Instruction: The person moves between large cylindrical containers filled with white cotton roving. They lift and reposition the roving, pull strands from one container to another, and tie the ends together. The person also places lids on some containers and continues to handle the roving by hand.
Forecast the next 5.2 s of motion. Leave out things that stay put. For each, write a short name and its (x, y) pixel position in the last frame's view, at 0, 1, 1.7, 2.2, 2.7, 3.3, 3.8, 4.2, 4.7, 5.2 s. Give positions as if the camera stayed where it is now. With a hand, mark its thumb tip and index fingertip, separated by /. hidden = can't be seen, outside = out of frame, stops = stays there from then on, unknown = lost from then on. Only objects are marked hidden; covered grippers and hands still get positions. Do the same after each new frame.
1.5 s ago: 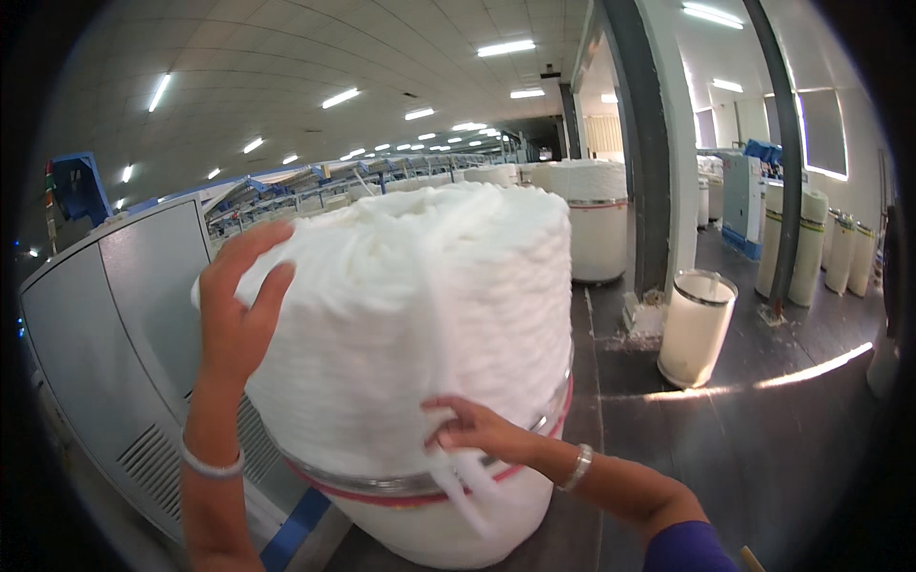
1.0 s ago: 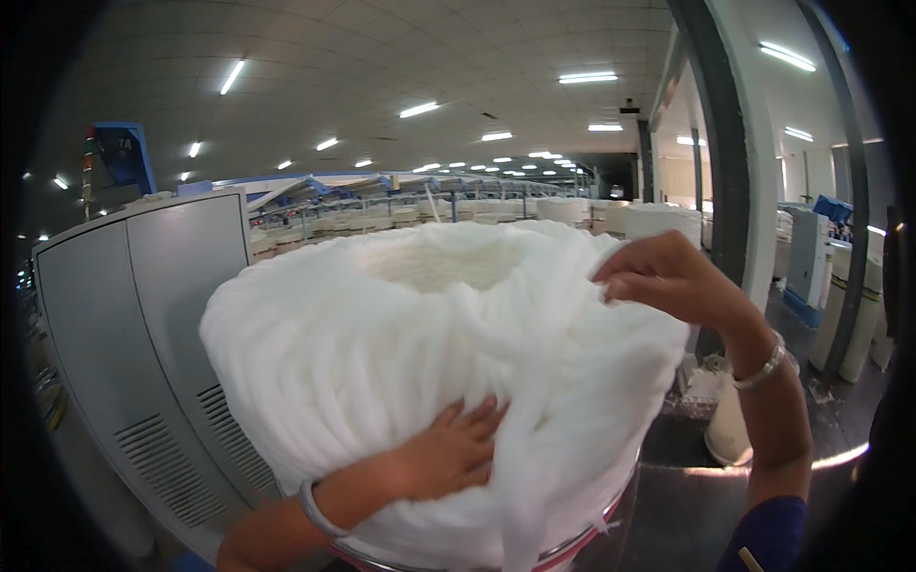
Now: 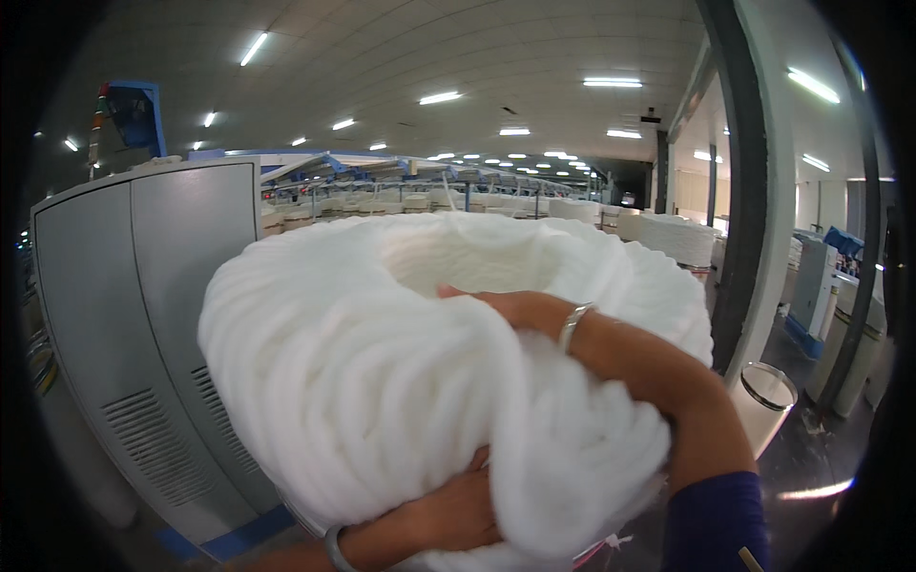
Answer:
red-banded can heaped with white roving: (429, 400) (441, 425) (441, 425) (441, 425) (441, 425) (441, 425) (441, 425) (460, 423) (444, 435) (484, 360)
red-banded can with low white roving coil: hidden hidden hidden (516, 299) (516, 299) (516, 299) (516, 299) (516, 299) (486, 267) (479, 278)
white roving strand: (512, 429) (529, 555) (741, 331) (658, 248) (569, 256) (497, 263) (464, 309) (548, 328) (551, 354) (545, 302)
left hand: (526, 524)/(551, 491) outside/(359, 541) (777, 227)/(739, 219) (674, 184)/(665, 190) (566, 204)/(559, 213) (493, 217)/(478, 222) (463, 310)/(449, 307) (539, 342)/(540, 336) (540, 364)/(546, 368) (540, 319)/(546, 322)
right hand: (454, 278)/(449, 290) (758, 346)/(751, 335) (744, 488)/(737, 489) (752, 457)/(748, 462) (727, 438)/(727, 441) (624, 367)/(622, 369) (587, 348)/(587, 352) (534, 308)/(532, 310) (495, 281)/(496, 280) (489, 292)/(487, 291)

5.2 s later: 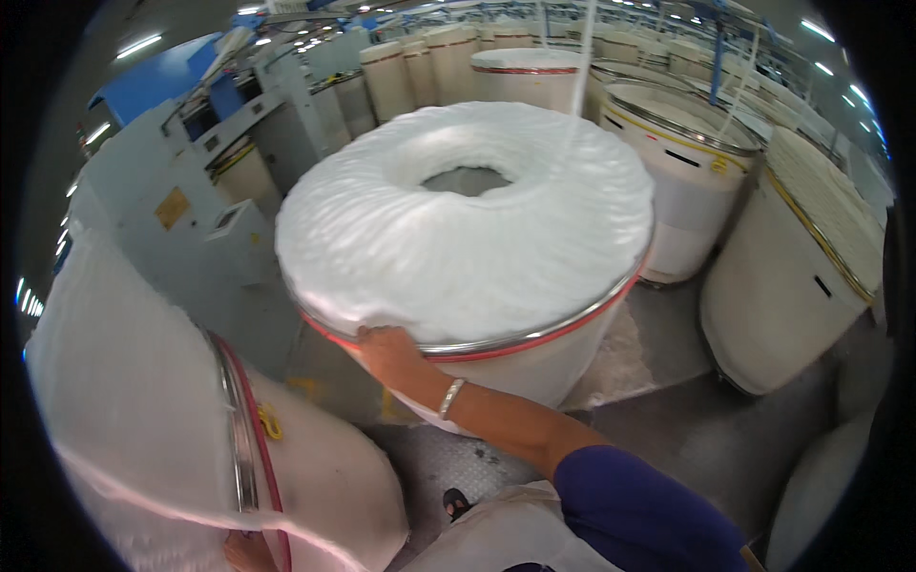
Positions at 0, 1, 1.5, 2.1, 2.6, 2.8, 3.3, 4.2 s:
red-banded can heaped with white roving: (200, 443) (239, 469) (294, 527) stops
red-banded can with low white roving coil: (472, 265) (498, 246) (510, 225) (553, 217) (544, 264) stops
white roving strand: (200, 518) (291, 480) (315, 502) (315, 502) (315, 502) (315, 502) (315, 502) (329, 507)
white roving tail: (352, 328) (352, 328) (352, 328) (352, 328) (352, 328) (415, 400) (434, 372) (523, 354)
left hand: (252, 519)/(247, 531) (343, 496)/(328, 495) (449, 399)/(441, 388) (471, 289)/(459, 279) (494, 335)/(466, 330) (487, 345)/(470, 344) (442, 336)/(453, 321) (463, 500)/(426, 472)
right hand: (370, 350)/(370, 343) (576, 325)/(584, 304) (452, 278)/(473, 264) (573, 317)/(570, 321) (589, 261)/(597, 260) (573, 239)/(570, 229) (551, 336)/(530, 304) (517, 389)/(507, 411)

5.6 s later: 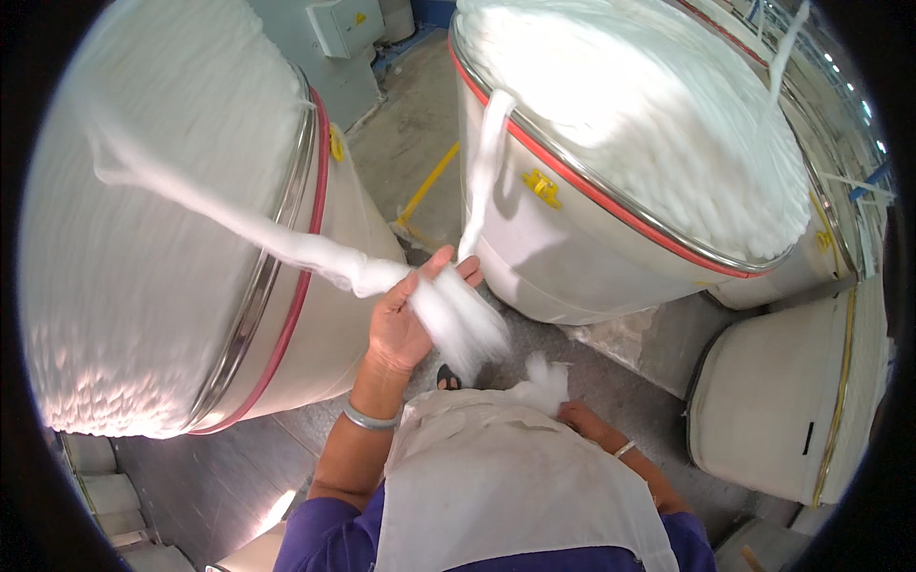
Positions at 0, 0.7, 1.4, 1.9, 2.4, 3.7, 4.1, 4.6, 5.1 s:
thin wooden stick: hidden hidden hidden hidden hidden (319, 290) (337, 264) (404, 200) (575, 72)
white roving strand: (272, 239) (270, 241) (267, 276) (277, 272) (265, 282) (233, 243) (244, 212) (239, 197) (296, 210)
white roving tail: (482, 186) (477, 189) (505, 205) (505, 213) (482, 213) (489, 206) (487, 207) (514, 198) (504, 240)
left hand: (410, 272)/(453, 249) (425, 295)/(471, 269) (426, 328)/(438, 278) (469, 339)/(462, 283) (425, 319)/(425, 266) (436, 327)/(427, 289) (427, 334)/(426, 292) (402, 305)/(402, 281) (438, 255)/(443, 246)
right hand: (553, 415)/(545, 416) (510, 313)/(500, 305) (489, 319)/(495, 325) (490, 345)/(498, 335) unknown

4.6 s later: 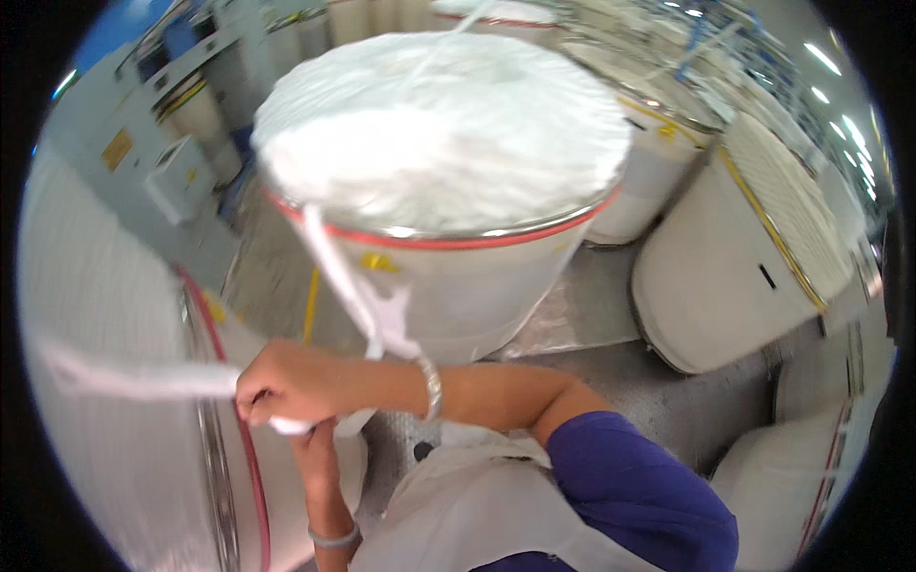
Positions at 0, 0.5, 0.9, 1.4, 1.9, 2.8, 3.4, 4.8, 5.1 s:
red-banded can with low white roving coil: (444, 200) (444, 200) (444, 200) (467, 159) (489, 127) (508, 135) (534, 111) (616, 84) (616, 84)
yellow-banded can with low cream roving coil: (651, 157) (651, 157) (651, 157) (651, 157) (651, 157) (649, 115) (645, 115) (634, 184) (634, 184)
thin wooden stick: (260, 332) (293, 207) (828, 331) hidden hidden hidden hidden hidden hidden
white roving strand: (165, 380) (212, 375) hidden hidden hidden hidden hidden hidden hidden
white roving tail: (351, 286) (368, 320) (402, 252) (402, 252) hidden hidden hidden hidden hidden
small coil of cream roving: hidden hidden (649, 85) (649, 85) (649, 85) (649, 85) (649, 85) (649, 158) (652, 161)
left hand: (327, 411)/(316, 393) (333, 358)/(334, 350) (486, 350)/(485, 359) (595, 203)/(582, 200) (606, 181)/(596, 182) (589, 172)/(583, 165) (590, 154)/(587, 151) (656, 133)/(653, 133) (695, 159)/(688, 162)
right hand: (262, 424)/(258, 408) (415, 158)/(404, 145) (807, 275)/(816, 280) (822, 229)/(816, 215) (635, 122)/(631, 119) (668, 127)/(680, 131) (677, 145)/(677, 145) (697, 202)/(694, 206) (690, 142)/(682, 134)

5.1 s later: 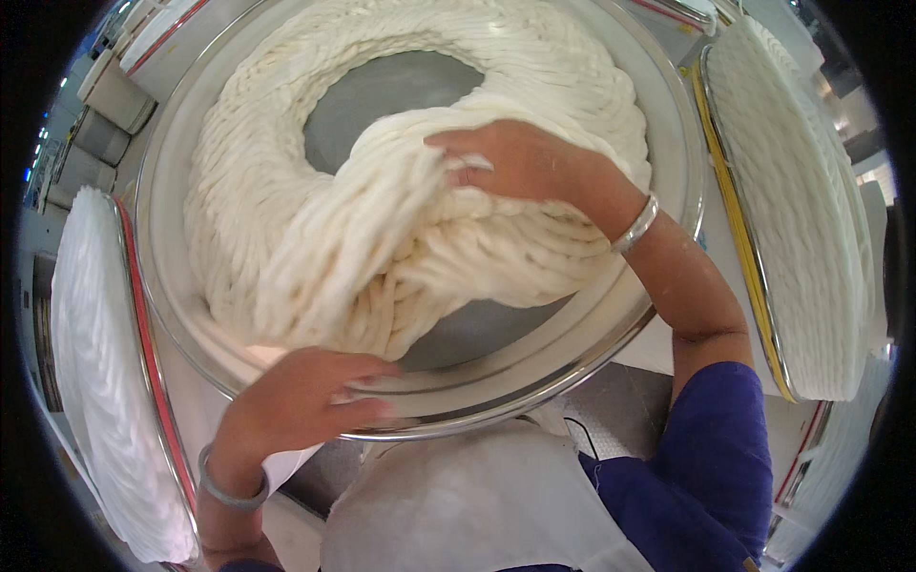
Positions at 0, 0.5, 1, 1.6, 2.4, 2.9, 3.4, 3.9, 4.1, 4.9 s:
yellow-banded can with low cream roving coil: (422, 214) (422, 214) (422, 214) (422, 214) (422, 214) (422, 214) (425, 147) (411, 179) (409, 173) (385, 230)
yellow-banded can heaped with cream roving: (780, 222) (780, 222) (780, 222) (780, 222) (780, 222) (780, 222) (779, 290) (777, 381) (763, 433) outside
small coil of cream roving: (422, 186) (429, 196) (420, 170) (421, 163) (417, 147) (417, 139) (402, 112) stops
left hand: (388, 409)/(391, 376) (469, 338)/(463, 311) (451, 226)/(454, 220) (460, 157)/(461, 149) (464, 132)/(476, 127) (534, 206)/(539, 212) (517, 352)/(491, 337) (522, 330)/(486, 321) (521, 333)/(492, 324) (518, 315)/(506, 304)
right hand: (457, 189)/(437, 152) (469, 193)/(468, 162) (468, 169)/(412, 114) (550, 282)/(552, 263) (700, 271)/(714, 257) (714, 544)/(735, 495) (714, 258)/(730, 255) (713, 388)/(727, 389) (704, 462)/(705, 467) outside

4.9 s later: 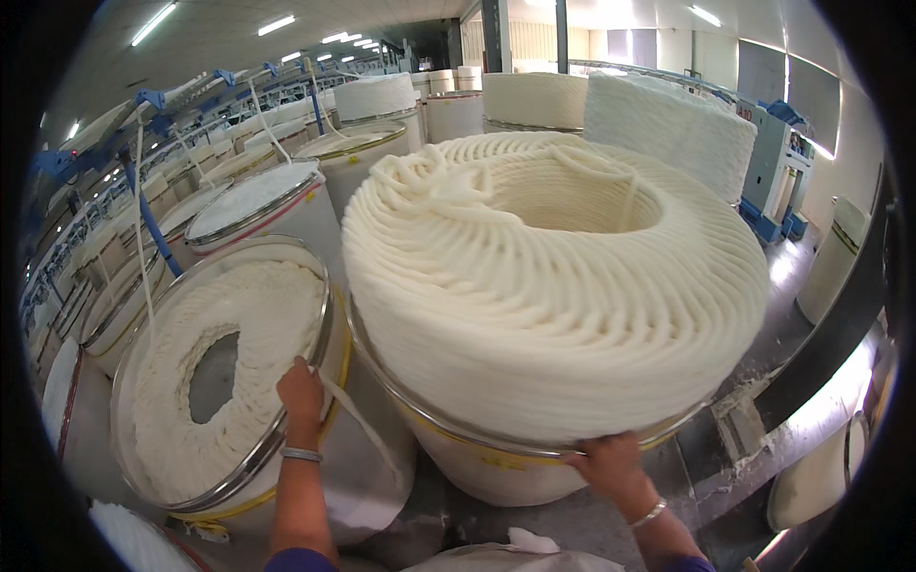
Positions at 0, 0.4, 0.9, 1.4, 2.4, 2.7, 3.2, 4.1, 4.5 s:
yellow-banded can with low cream roving coil: (250, 400) (241, 376) (281, 329) hidden hidden hidden hidden hidden hidden
yellow-banded can heaped with cream roving: (551, 315) (570, 342) (649, 380) (679, 366) (707, 359) (715, 355) (699, 319) (707, 361) (725, 384)
loose cream roving strand: (437, 186) (437, 186) (437, 186) (437, 186) (437, 186) (437, 186) (677, 318) (709, 280) (734, 223)
left hand: (316, 370)/(305, 370) (322, 390)/(307, 379) (432, 355)/(430, 352) (497, 310)/(493, 318) (549, 272)/(551, 280) (568, 288)/(577, 300) (564, 312)/(565, 312) (601, 349)/(596, 352) (626, 372)/(618, 371)
right hand: (561, 463)/(578, 448) (578, 523)/(596, 506) (643, 570)/(663, 547) outside (558, 545)/(569, 550) (826, 440)/(800, 461) (789, 442)/(795, 443) (732, 172)/(750, 132) (753, 333)/(773, 365)

